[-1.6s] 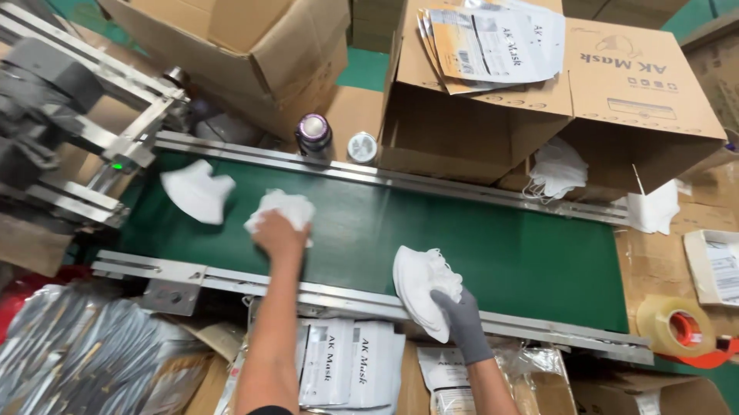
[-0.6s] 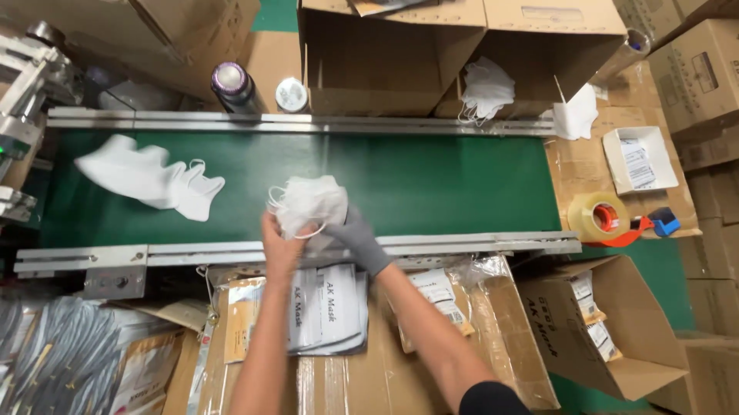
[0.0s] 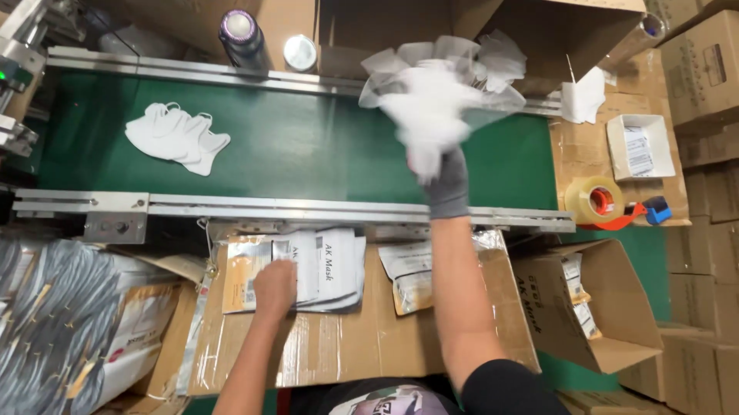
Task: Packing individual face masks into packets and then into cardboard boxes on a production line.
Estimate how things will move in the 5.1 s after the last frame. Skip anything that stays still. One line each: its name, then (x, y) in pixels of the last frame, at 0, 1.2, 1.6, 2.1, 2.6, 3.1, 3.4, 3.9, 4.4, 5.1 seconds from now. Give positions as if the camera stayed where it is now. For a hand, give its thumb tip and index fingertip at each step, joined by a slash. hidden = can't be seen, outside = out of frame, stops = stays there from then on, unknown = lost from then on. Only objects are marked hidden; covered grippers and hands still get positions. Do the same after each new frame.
white and orange AK Mask packet: (291, 270) (309, 242) (332, 235) (338, 285) (345, 306) (450, 300) (426, 295) (415, 294) stops
stack of white face masks: (179, 138) (179, 138) (179, 138) (179, 138) (179, 138) (179, 138) (179, 138) (179, 138) (334, 146) (350, 148)
left hand: (293, 263)/(290, 264) (346, 255)/(337, 248) (341, 262)/(368, 267) (313, 245)/(309, 238) (324, 252)/(317, 253) (333, 244)/(330, 239) (337, 239)/(336, 234) (365, 204)/(357, 201) (356, 162)/(351, 163) (347, 177)/(342, 170)
right hand: (372, 169)/(375, 137) (345, 253)/(345, 234) (348, 246)/(349, 222) (354, 269)/(364, 250) (349, 289)/(349, 281) (465, 287)/(458, 262) (441, 278)/(447, 265) (390, 206)/(395, 204) (396, 156)/(393, 153) (360, 150)/(358, 140)

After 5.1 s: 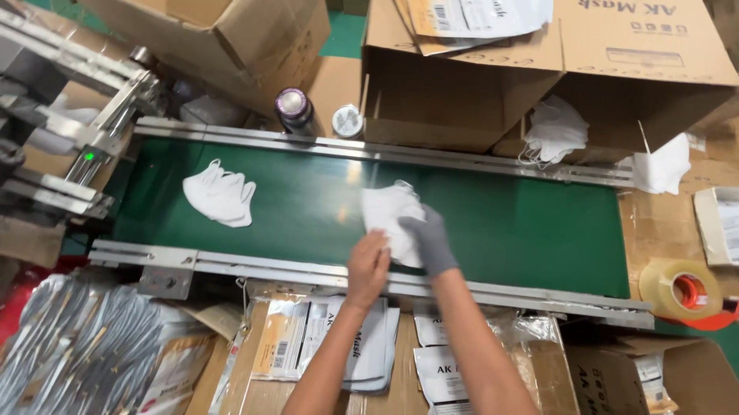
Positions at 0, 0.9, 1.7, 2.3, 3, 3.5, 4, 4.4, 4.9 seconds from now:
stack of white face masks: (394, 219) (370, 216) (443, 340) (451, 346) (443, 334) (441, 260) (358, 198) (372, 264) (360, 287)
left hand: (387, 253)/(382, 244) (360, 232)/(351, 223) (363, 278)/(357, 249) (364, 283)/(358, 249) (362, 292)/(356, 253) (401, 245)/(379, 204) (363, 220)/(358, 209) (363, 261)/(357, 233) (358, 288)/(341, 228)
right hand: (403, 223)/(403, 211) (386, 226)/(388, 210) (458, 268)/(458, 255) (460, 269)/(461, 255) (458, 270)/(458, 257) (457, 248)/(461, 236) (377, 218)/(375, 203) (377, 250)/(378, 212) (378, 280)/(376, 238)

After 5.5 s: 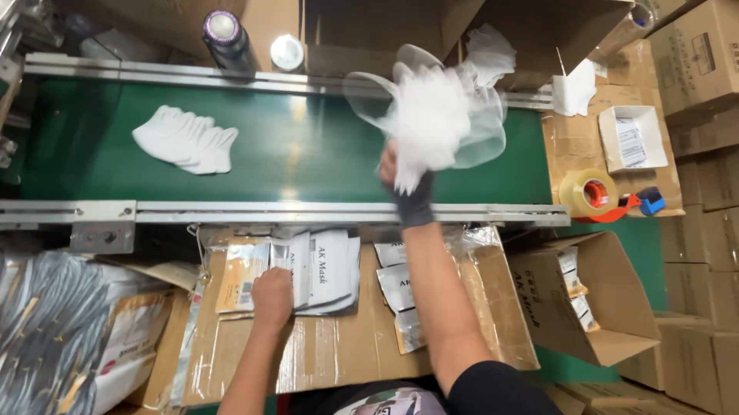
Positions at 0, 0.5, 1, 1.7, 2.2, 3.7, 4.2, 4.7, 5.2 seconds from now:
stack of white face masks: (427, 121) (313, 245) hidden hidden hidden hidden hidden hidden hidden
white and orange AK Mask packet: (286, 272) (278, 289) (283, 260) (299, 227) (327, 288) (415, 268) (406, 260) stops
stack of white face masks: (185, 141) (185, 141) (185, 141) (185, 141) (185, 141) (185, 141) (296, 134) (362, 143) (353, 132)
left hand: (286, 272)/(285, 273) (294, 282)/(292, 276) (303, 256)/(300, 254) (304, 248)/(315, 227) (325, 263)/(323, 252) (310, 233)/(309, 227) (328, 153)/(308, 146) (246, 142)/(220, 135) (227, 139)/(206, 134)
right hand: (334, 197)/(339, 167) (328, 248)/(322, 243) (313, 258)/(328, 230) (334, 244)/(326, 224) (338, 266)/(340, 263) (422, 241)/(435, 225) (386, 187)/(388, 190) (367, 145)/(365, 136) (361, 136)/(359, 125)

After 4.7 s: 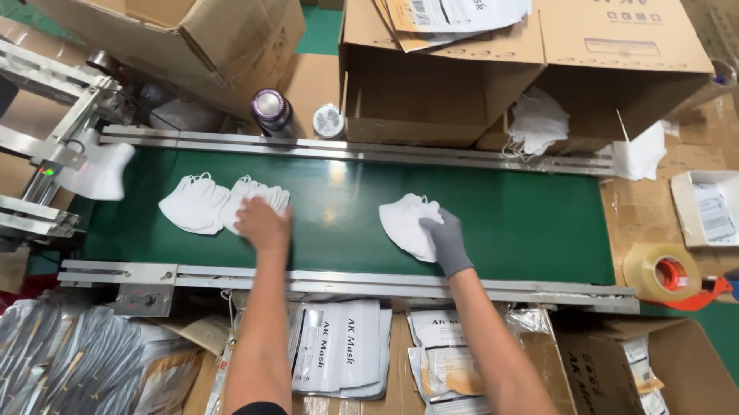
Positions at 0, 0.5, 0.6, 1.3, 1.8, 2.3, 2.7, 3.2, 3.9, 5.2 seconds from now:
stack of white face masks: (411, 225) (400, 212) (399, 215) (448, 291) (451, 284) (452, 284) (447, 276) (453, 284) (412, 249) (366, 274)
left hand: (297, 209)/(274, 202) (280, 206)/(261, 202) (278, 204)/(271, 206) (380, 295)/(346, 264) (380, 332)/(348, 265) (389, 333)/(351, 268) (388, 330)/(350, 266) (386, 325)/(358, 272) (381, 240)/(377, 245) (370, 284)/(336, 246)
right hand: (417, 220)/(417, 208) (412, 210)/(411, 197) (408, 210)/(407, 198) (452, 275)/(452, 257) (464, 279)/(455, 259) (463, 268)/(459, 256) (458, 273)/(448, 253) (464, 269)/(459, 253) (422, 243)/(423, 229) (371, 289)/(377, 255)

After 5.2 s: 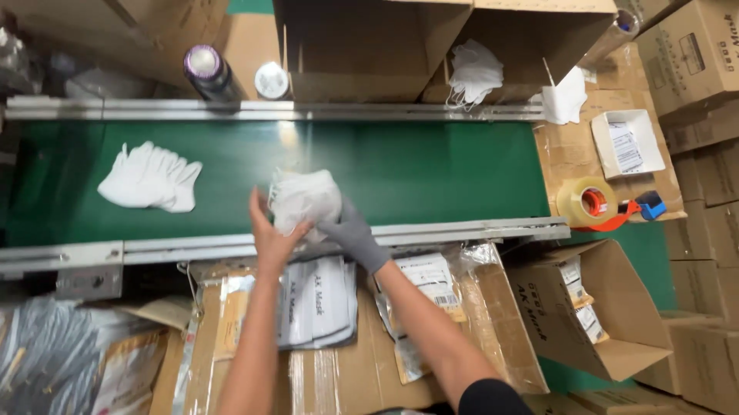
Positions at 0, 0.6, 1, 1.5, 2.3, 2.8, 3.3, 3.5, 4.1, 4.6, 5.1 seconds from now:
stack of white face masks: (305, 202) (333, 238) (310, 265) hidden hidden hidden hidden hidden hidden hidden hidden
white and orange AK Mask packet: (289, 305) (276, 305) (269, 312) (262, 312) (288, 287) (306, 315) (317, 351) (326, 365) (401, 317) (420, 301) (420, 301)
left hand: (312, 220)/(271, 187) (293, 292)/(286, 291) (284, 299)/(280, 295) (292, 297)/(291, 296) (287, 348)/(309, 321) (321, 344)/(332, 339) (298, 311)/(297, 307) (319, 330)/(311, 326) (313, 294)/(314, 284) (330, 261)/(329, 253) (331, 240)/(322, 234)
right hand: (313, 226)/(316, 193) (335, 237)/(344, 214) (323, 268)/(318, 258) (307, 292)/(321, 269) (333, 298)/(320, 274) (327, 314)/(319, 296) (325, 336)/(339, 323) (326, 340)/(345, 329) (427, 334)/(423, 292) (404, 251)/(417, 231) (345, 179)/(369, 183)

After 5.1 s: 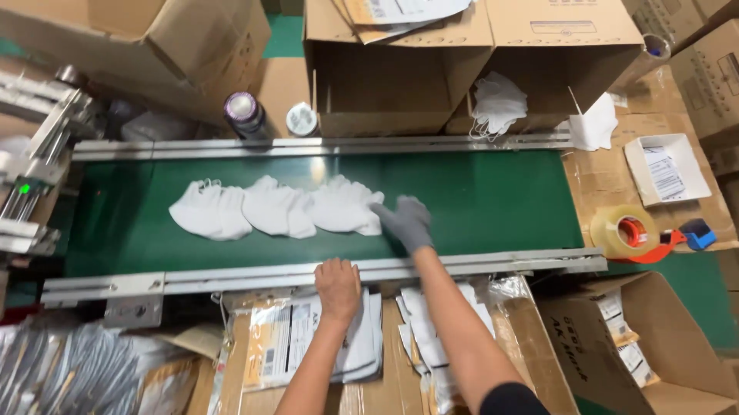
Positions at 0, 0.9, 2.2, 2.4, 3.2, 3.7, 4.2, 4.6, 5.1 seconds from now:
stack of white face masks: (345, 206) (333, 197) (394, 234) (390, 235) (288, 221) (269, 226) (335, 235) (329, 236) (335, 256)
left hand: (356, 268)/(347, 262) (298, 220)/(273, 214) (357, 262)/(326, 238) (325, 236)/(305, 225) (294, 242)/(284, 228) (285, 252)/(267, 240) (329, 258)/(312, 226) (328, 248)/(303, 227) (346, 269)/(326, 237)
right hand: (370, 210)/(393, 213) (336, 198)/(338, 188) (399, 235)/(406, 213) (395, 234)/(401, 213) (352, 214)/(355, 195) (337, 229)/(344, 228) (353, 241)/(364, 195) (338, 258)/(338, 231) (343, 268)/(343, 230)

